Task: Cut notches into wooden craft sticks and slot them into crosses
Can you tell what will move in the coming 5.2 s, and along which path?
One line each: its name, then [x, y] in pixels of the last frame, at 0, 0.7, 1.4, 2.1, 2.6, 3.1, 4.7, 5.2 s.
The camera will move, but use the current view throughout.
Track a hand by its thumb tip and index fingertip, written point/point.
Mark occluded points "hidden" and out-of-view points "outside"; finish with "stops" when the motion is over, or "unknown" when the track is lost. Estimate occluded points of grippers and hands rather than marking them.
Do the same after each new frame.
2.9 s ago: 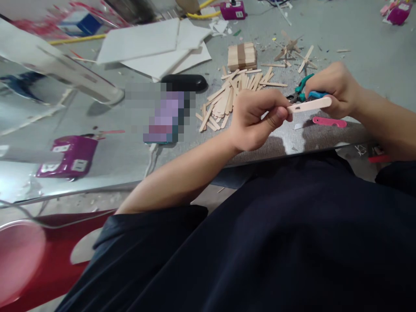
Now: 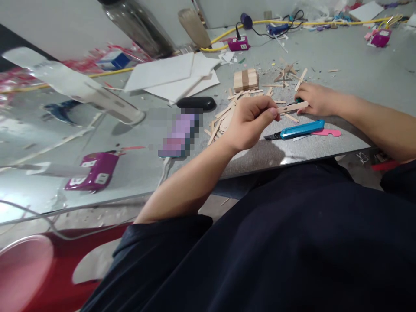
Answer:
notched wooden craft stick: [291, 108] [287, 111] [286, 110] [284, 111] [291, 126] [293, 139] [286, 111] [285, 104]
teal-handled needle-nose pliers: hidden [306, 106] [304, 108] [304, 107] [306, 113] [304, 119] [306, 107] [307, 107]
left hand: [278, 112]/[276, 122] [270, 113]/[271, 122] [271, 115]/[271, 123] [269, 114]/[269, 122] [289, 126]/[278, 132] [299, 142]/[280, 146] [274, 110]/[271, 122] [274, 104]/[271, 118]

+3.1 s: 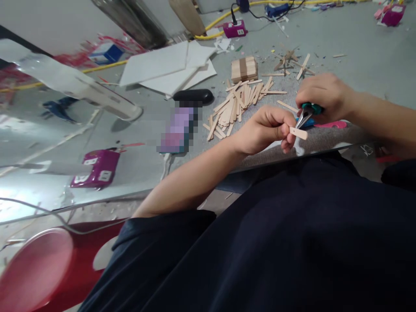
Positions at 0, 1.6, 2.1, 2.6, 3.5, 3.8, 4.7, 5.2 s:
notched wooden craft stick: [296, 132] [288, 100] [287, 93] [291, 99] [285, 102] [285, 104] [248, 71] [272, 76]
teal-handled needle-nose pliers: [307, 109] [310, 96] [311, 96] [312, 96] [309, 98] [308, 99] [312, 89] [302, 98]
left hand: [303, 135]/[282, 140] [275, 100]/[272, 114] [275, 94]/[272, 110] [275, 101]/[276, 113] [272, 107]/[268, 115] [271, 109]/[269, 117] [269, 76]/[252, 106] [279, 84]/[256, 115]
right hand: [299, 114]/[296, 110] [299, 106]/[292, 101] unknown

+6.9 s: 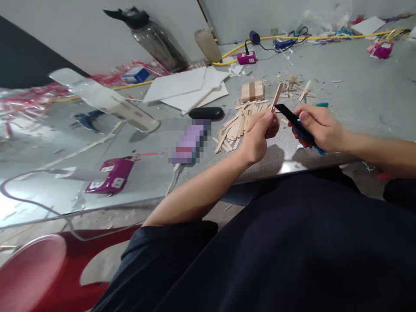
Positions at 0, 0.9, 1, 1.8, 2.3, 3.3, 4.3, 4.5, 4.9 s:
notched wooden craft stick: [276, 100] [289, 133] [296, 146] [310, 179] [310, 175] hidden [303, 168] [304, 168] [304, 176]
blue utility knife: [302, 130] [300, 143] [304, 151] [308, 166] [306, 165] [311, 143] [307, 159] [309, 160] [312, 163]
left hand: [276, 99]/[266, 130] [278, 141]/[264, 146] [283, 152]/[273, 150] [301, 148]/[275, 156] [300, 149]/[274, 154] unknown
right hand: [295, 109]/[292, 127] [302, 144]/[295, 152] [309, 154]/[298, 154] [306, 176]/[301, 163] [303, 172]/[302, 165] [311, 155]/[306, 150] [310, 169]/[307, 163] [312, 169]/[306, 164] [317, 173]/[305, 168]

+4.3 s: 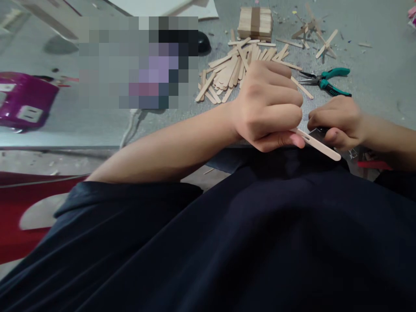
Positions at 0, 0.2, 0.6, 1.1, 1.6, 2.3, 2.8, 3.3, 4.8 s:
notched wooden craft stick: [315, 143] [315, 143] [316, 152] [317, 153] [316, 150] [323, 141] [324, 140] [328, 130] [300, 128]
blue utility knife: [322, 133] [322, 134] [322, 140] [321, 142] [319, 139] [322, 131] [324, 129] [326, 121] [312, 148]
left hand: [294, 152]/[273, 124] [296, 152]/[275, 124] [304, 156]/[281, 131] [309, 156]/[282, 136] [305, 153]/[289, 136] [314, 155]/[285, 129] [318, 150]/[275, 126] [315, 136]/[287, 130] [292, 140]/[285, 153]
right hand: [328, 144]/[316, 139] [329, 145]/[312, 139] [330, 151]/[309, 144] [326, 154]/[316, 145] [324, 150]/[314, 143] [328, 138]/[309, 137] [324, 139]/[305, 130] [333, 127]/[312, 129] [294, 152]/[302, 156]

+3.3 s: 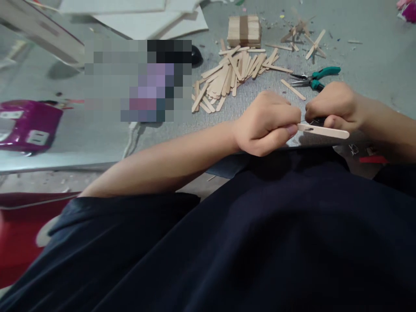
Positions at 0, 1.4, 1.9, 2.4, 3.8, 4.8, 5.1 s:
notched wooden craft stick: [318, 131] [294, 129] [293, 129] [292, 129] [293, 128] [290, 126] [287, 123]
blue utility knife: [318, 121] [307, 149] [307, 149] [308, 150] [308, 150] [306, 148] [311, 146]
left hand: [306, 138]/[280, 133] [286, 142]/[281, 156] [286, 143]/[283, 155] [287, 142]/[289, 146] [286, 142]/[286, 149] [285, 140]/[284, 146] [283, 136]/[284, 147]
right hand: [323, 127]/[306, 130] [289, 154]/[298, 157] unknown

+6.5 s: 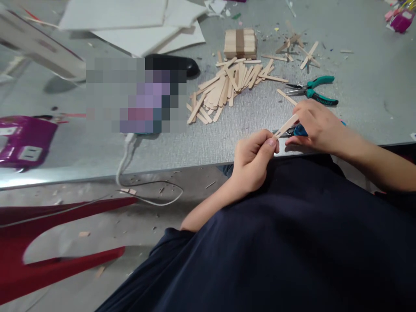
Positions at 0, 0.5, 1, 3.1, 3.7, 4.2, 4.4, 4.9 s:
notched wooden craft stick: [286, 127] [289, 122] [294, 130] [295, 143] [296, 139] [296, 148] [295, 150] [274, 128]
teal-handled needle-nose pliers: [311, 90] [311, 86] [324, 107] [324, 127] [328, 128] [328, 131] [326, 134] [312, 143]
left hand: [276, 139]/[274, 157] [282, 133]/[283, 148] [289, 141]/[283, 154] [283, 147]/[277, 162] [284, 144]/[281, 158] [293, 152]/[281, 165] [293, 148]/[285, 163] [284, 138]/[288, 141]
right hand: [285, 148]/[292, 130] [310, 92]/[308, 81] [317, 119]/[314, 108] [317, 143]/[329, 136] [325, 140]/[338, 134] [318, 139]/[321, 136] [313, 145]/[316, 141] [295, 159]/[309, 156]

